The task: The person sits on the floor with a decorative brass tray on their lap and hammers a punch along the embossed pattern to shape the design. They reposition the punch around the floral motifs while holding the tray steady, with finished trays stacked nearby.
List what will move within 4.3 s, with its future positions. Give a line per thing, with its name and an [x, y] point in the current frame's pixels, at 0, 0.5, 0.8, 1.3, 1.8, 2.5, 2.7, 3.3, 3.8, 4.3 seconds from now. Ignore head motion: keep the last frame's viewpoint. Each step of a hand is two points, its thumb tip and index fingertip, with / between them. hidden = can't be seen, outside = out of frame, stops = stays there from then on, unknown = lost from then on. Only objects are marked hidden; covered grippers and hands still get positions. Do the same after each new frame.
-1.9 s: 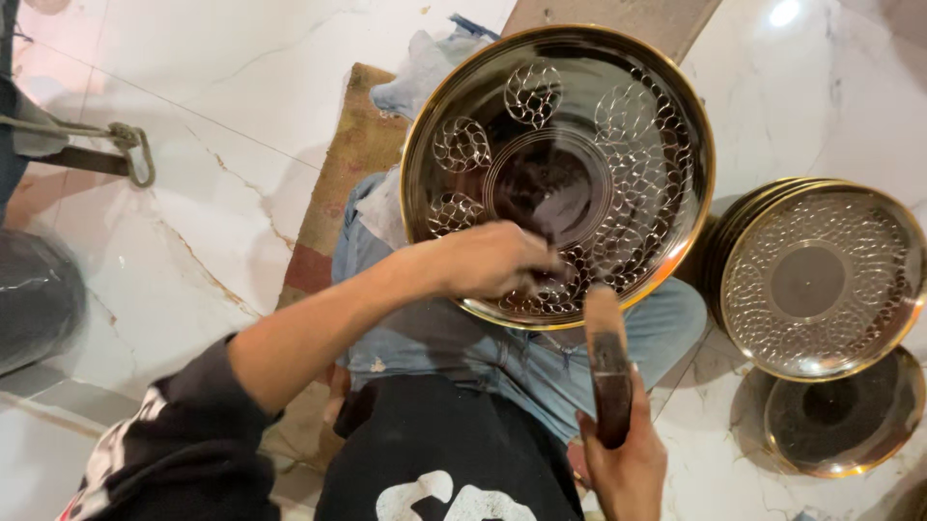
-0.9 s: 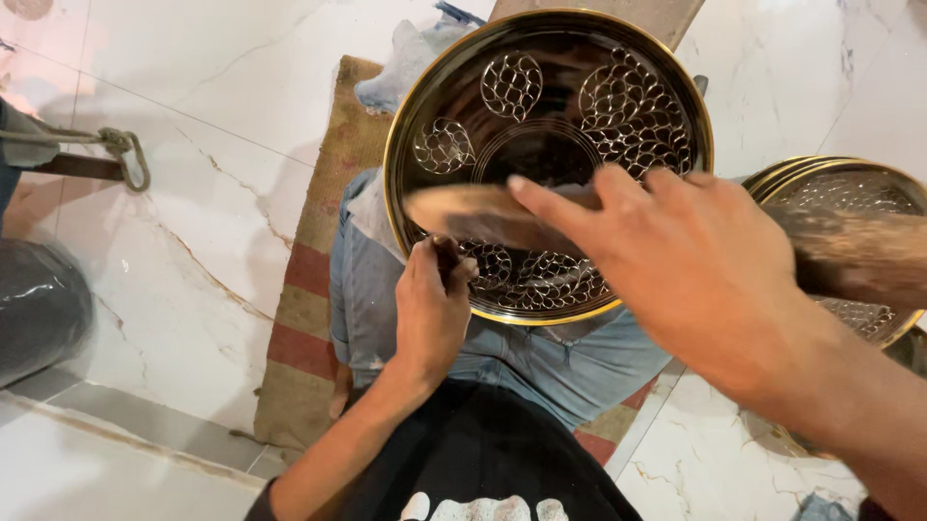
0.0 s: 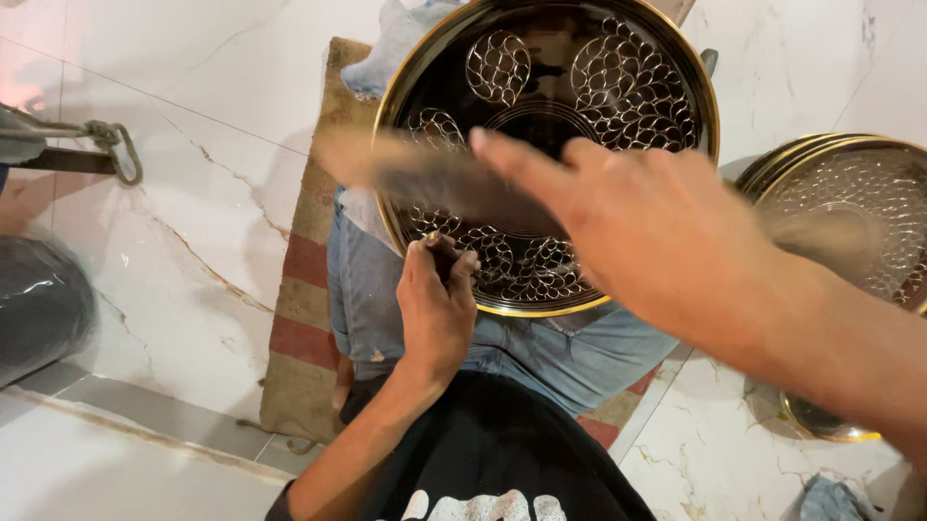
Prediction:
flat wooden mallet stick: [594, 203] [647, 192] [672, 305] [653, 337] [657, 277] [615, 177] [589, 191] [649, 199] [609, 203] [642, 190]
small metal punch: [443, 253] [502, 235] [544, 249] [488, 166] [456, 207] [455, 210] [443, 217] [413, 254] [416, 246] [451, 233]
left hand: [468, 252]/[453, 247] [505, 256]/[512, 223] [542, 278]/[559, 245] [512, 183]/[515, 148] [478, 234]/[467, 181] [466, 231]/[460, 200] [455, 234]/[446, 206] [442, 247]/[419, 245] [449, 245]/[426, 243] [472, 244]/[456, 223]
right hand: [582, 223]/[488, 136] [688, 256]/[635, 159] [664, 339]/[697, 265] [604, 351]/[673, 318] [607, 296]/[683, 243] [622, 235]/[643, 132] [609, 228]/[555, 115] [590, 197]/[490, 120] [564, 213]/[454, 135] [622, 194]/[520, 129]

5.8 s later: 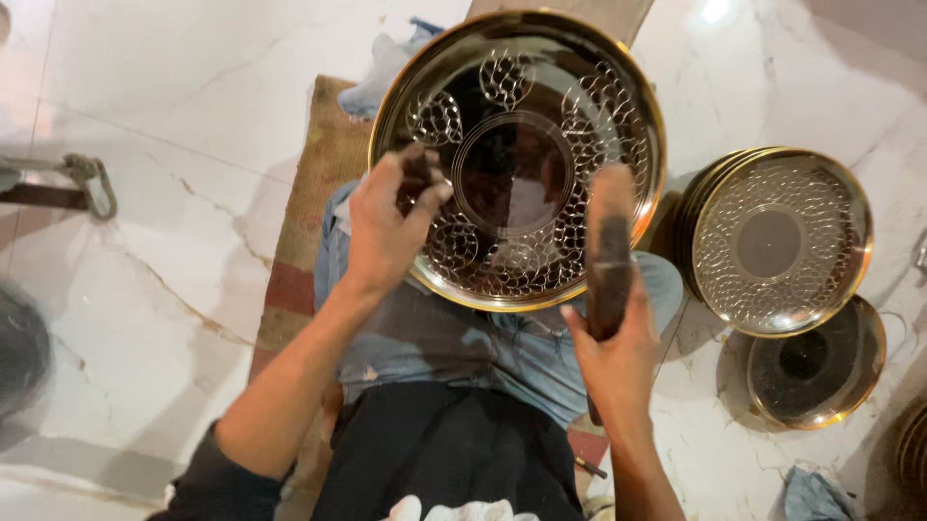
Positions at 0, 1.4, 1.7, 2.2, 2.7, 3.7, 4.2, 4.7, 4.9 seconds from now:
flat wooden mallet stick: [607, 289] [720, 237] [677, 248] [673, 371] [633, 395] [632, 350] [655, 209] [651, 213] [690, 229]
small metal punch: [416, 174] [509, 237] [530, 240] [567, 293] [578, 294] [542, 255] [490, 233] [508, 227] [524, 230]
left hand: [447, 189]/[428, 160] [524, 250]/[516, 228] [535, 263]/[542, 239] [550, 310]/[582, 295] [553, 314]/[598, 298] [543, 264]/[563, 236] [509, 247]/[492, 213] [512, 247]/[515, 213] [513, 252]/[538, 217]
right hand: [567, 312]/[634, 260] [699, 256]/[632, 173] [675, 287]/[683, 213] [622, 369]/[684, 347] [584, 401]/[663, 381] [614, 382]/[661, 322] [622, 252]/[667, 152] [672, 269]/[641, 185] [667, 289]/[669, 205]

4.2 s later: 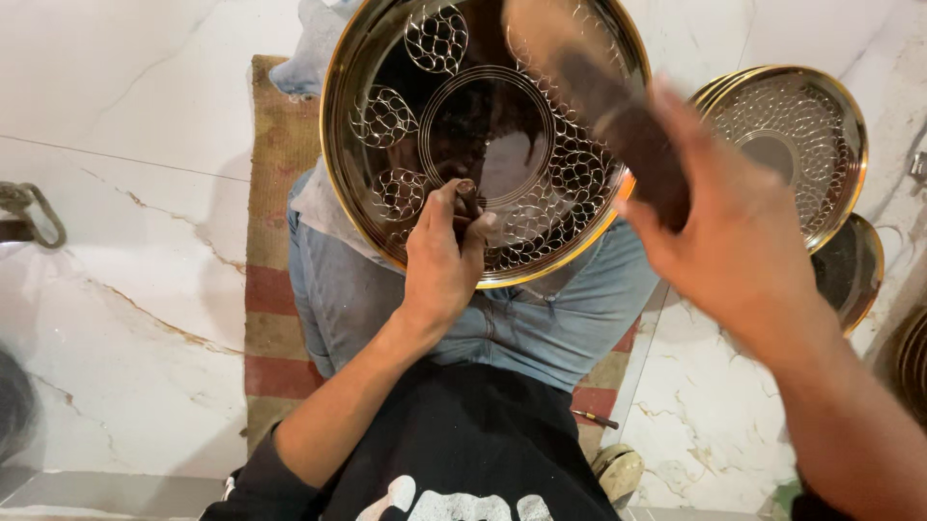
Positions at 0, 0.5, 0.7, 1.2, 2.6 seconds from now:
flat wooden mallet stick: [640, 152] [636, 157] [681, 169] [637, 323] [670, 231]
small metal punch: [465, 204] [483, 194] [501, 195] [542, 243] [454, 186]
left hand: [487, 216]/[464, 181] [491, 215]/[488, 177] [492, 221]/[514, 179] [522, 267]/[563, 244] [484, 201]/[464, 166]
right hand: [609, 205]/[647, 83] [665, 216]/[622, 127] [662, 238]/[655, 145] [597, 335]/[656, 292] [628, 274]/[694, 183]

